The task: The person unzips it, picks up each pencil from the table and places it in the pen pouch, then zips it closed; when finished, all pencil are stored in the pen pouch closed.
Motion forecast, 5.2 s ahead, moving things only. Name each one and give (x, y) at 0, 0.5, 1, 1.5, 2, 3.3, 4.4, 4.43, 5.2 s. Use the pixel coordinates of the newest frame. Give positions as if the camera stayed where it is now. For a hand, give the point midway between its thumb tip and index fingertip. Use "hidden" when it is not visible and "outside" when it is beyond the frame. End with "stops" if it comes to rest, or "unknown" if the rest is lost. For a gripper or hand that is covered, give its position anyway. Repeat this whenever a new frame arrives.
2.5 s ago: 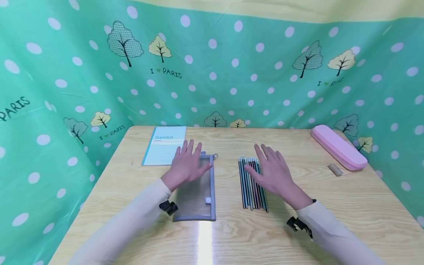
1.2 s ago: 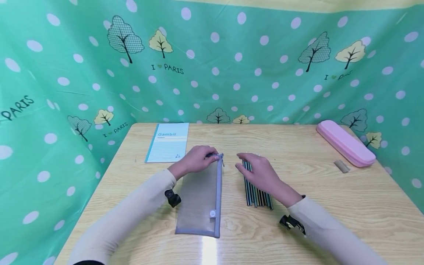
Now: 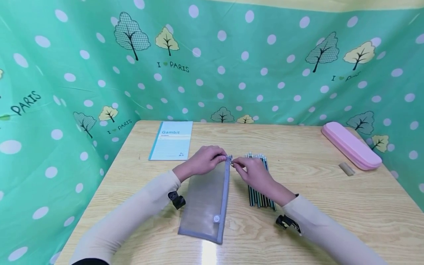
gray mesh zipper pen pouch: (206, 197) (207, 194) (207, 192) (213, 184) (212, 180) (204, 175) (210, 173) (210, 174) (215, 170)
left hand: (224, 159) (223, 157) (221, 154) (213, 145) (204, 142) (192, 137) (199, 137) (200, 137) (201, 141)
right hand: (231, 165) (229, 169) (229, 171) (231, 178) (233, 184) (239, 196) (240, 195) (240, 195) (235, 192)

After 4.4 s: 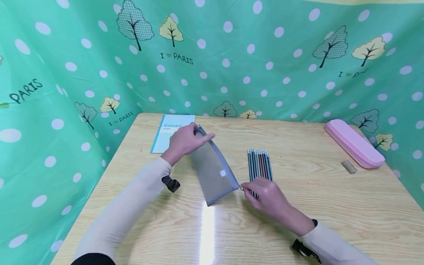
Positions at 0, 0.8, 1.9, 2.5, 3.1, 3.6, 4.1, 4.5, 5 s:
gray mesh zipper pen pouch: (212, 168) (217, 165) (212, 166) (208, 166) (204, 165) (211, 170) stops
dark blue striped pencil: hidden hidden (272, 178) (273, 179) (273, 179) (277, 179) (278, 180) (270, 172) (243, 164)
left hand: (202, 131) (203, 135) (209, 141) (207, 140) (206, 143) (211, 144) stops
right hand: (241, 189) (237, 187) (271, 169) (271, 171) (271, 171) (272, 173) (274, 172) (266, 164) (241, 153)

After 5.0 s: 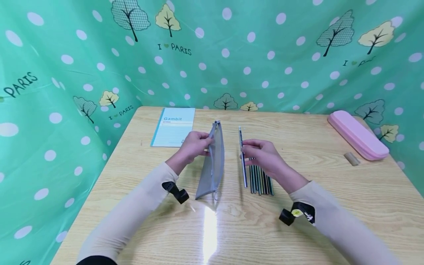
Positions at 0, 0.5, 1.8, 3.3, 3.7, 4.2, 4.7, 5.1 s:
dark blue striped pencil: (243, 157) (224, 149) hidden hidden hidden hidden hidden hidden
light blue pencil: (270, 171) (270, 171) (270, 171) (273, 171) (274, 171) (273, 170) (253, 157) (229, 149)
right hand: (240, 146) (224, 138) (247, 138) (269, 159) (269, 160) (269, 156) (249, 141) (226, 134)

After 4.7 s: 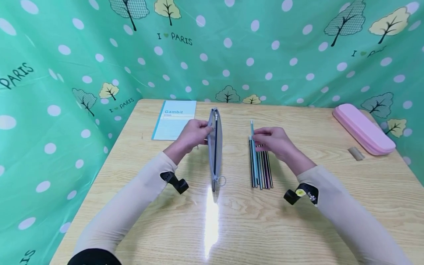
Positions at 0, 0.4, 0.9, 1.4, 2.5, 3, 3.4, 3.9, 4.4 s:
light blue pencil: (254, 151) (230, 143) (222, 138) (219, 137) hidden hidden hidden hidden hidden
right hand: (251, 135) (227, 128) (219, 123) (216, 123) (260, 137) (267, 149) stops

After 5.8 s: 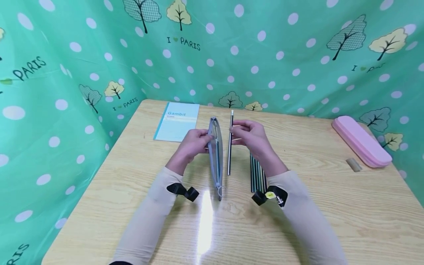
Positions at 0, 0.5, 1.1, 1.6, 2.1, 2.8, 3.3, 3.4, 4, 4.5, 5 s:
black and yellow striped pencil: (231, 143) (222, 143) (219, 148) hidden hidden hidden hidden hidden hidden hidden hidden
pink striped pencil: (266, 169) (266, 169) (266, 169) (266, 169) (266, 169) (267, 169) (269, 170) (268, 170) (259, 158) (241, 153) (228, 150)
right hand: (230, 126) (220, 126) (217, 130) (245, 129) (262, 149) (264, 158) (264, 158) (264, 157) (255, 145) (238, 139) (224, 134)

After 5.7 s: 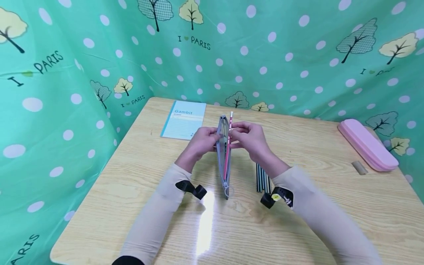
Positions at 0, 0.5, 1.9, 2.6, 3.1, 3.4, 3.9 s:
black and white striped pencil: hidden hidden (271, 169) (270, 161) (256, 149) (245, 145) (232, 143)
right hand: (227, 129) (234, 128) (267, 156) (266, 146) (253, 131) (244, 127) (231, 124)

